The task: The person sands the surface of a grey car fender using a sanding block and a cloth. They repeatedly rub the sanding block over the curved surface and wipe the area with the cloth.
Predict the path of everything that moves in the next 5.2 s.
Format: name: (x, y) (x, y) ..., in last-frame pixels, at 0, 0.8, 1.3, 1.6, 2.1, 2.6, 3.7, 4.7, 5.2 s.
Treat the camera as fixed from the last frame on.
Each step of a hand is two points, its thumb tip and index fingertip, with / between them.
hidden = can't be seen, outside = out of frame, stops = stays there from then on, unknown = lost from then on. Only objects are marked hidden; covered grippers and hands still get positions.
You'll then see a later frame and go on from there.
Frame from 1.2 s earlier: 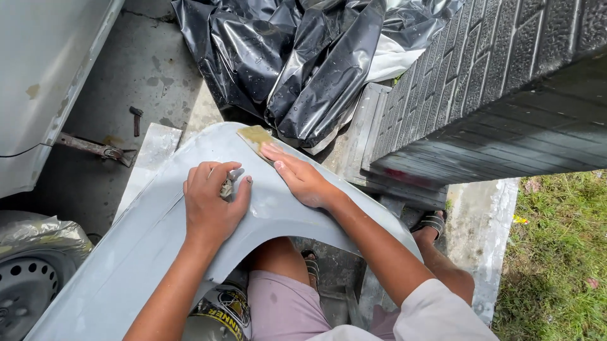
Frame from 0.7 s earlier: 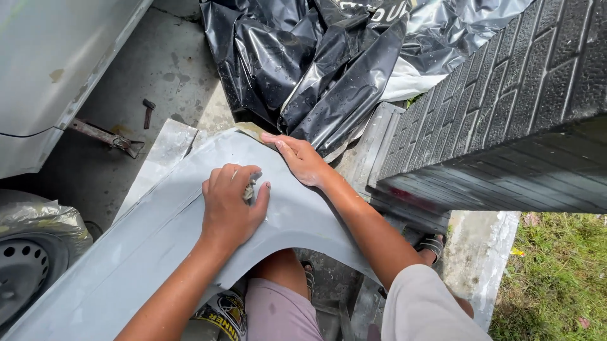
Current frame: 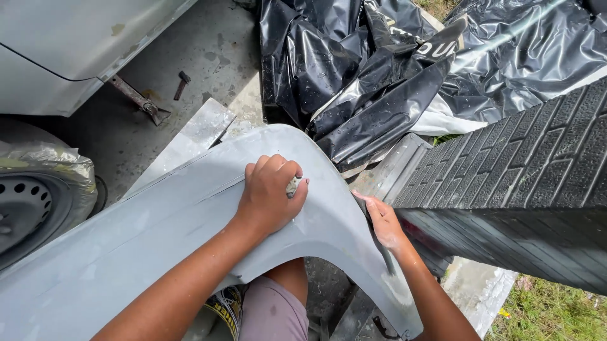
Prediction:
folded sandpaper piece: (360, 202) (343, 181) (367, 215) (283, 129) (332, 166) (383, 236) (315, 152) (367, 212) (387, 249)
crumpled off-white cloth: (292, 187) (293, 188) (287, 191) (284, 189) (291, 188) (290, 188) (280, 181) stops
grey car fender: (237, 216) (249, 210) (262, 208) (256, 209) (258, 209) (263, 202) (253, 209) (264, 198) (277, 206)
left hand: (303, 183)/(298, 180) (306, 183)/(299, 185) (303, 185)/(296, 189) (300, 180)/(293, 186) (306, 180)/(298, 186) (306, 180)/(299, 188) (292, 165)/(291, 177) (294, 168)/(292, 182) (296, 177)/(286, 184)
right hand: (368, 200)/(354, 195) (354, 188)/(341, 184) (383, 228)/(370, 224) (301, 141)/(287, 138) (345, 180)/(332, 177) (396, 246)/(382, 241) (331, 172)/(317, 168) (377, 218)/(363, 215) (398, 252)/(389, 262)

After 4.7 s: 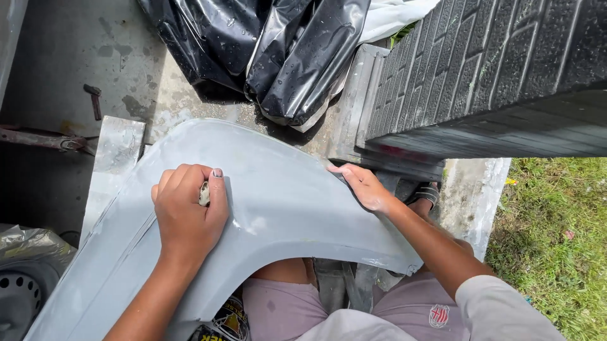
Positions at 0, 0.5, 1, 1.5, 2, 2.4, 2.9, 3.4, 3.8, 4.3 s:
folded sandpaper piece: (332, 168) (372, 189) (364, 174) (380, 195) (399, 203) (378, 190) (368, 198) (395, 196) (372, 204) (386, 224)
crumpled off-white cloth: (204, 193) (203, 197) (191, 195) (175, 197) (142, 197) (161, 193) (161, 195) (161, 197) (172, 195) (171, 197)
grey car fender: (190, 223) (213, 221) (218, 221) (216, 215) (199, 210) (212, 213) (207, 209) (214, 211) (222, 209) (221, 212)
left hand: (210, 173)/(218, 187) (221, 178)/(212, 192) (208, 176)/(202, 191) (193, 176)/(187, 185) (164, 173)/(156, 185) (185, 171)/(174, 185) (175, 177)/(181, 187) (187, 174)/(179, 189) (196, 174)/(189, 187) (195, 175)/(188, 187)
right hand: (344, 170)/(330, 172) (383, 189)/(378, 201) (357, 186)/(351, 161) (393, 199)/(389, 198) (398, 206)/(405, 217) (375, 192)/(360, 188) (366, 199)/(353, 193) (389, 195)/(398, 212) (369, 204)/(357, 199) (382, 223)/(370, 215)

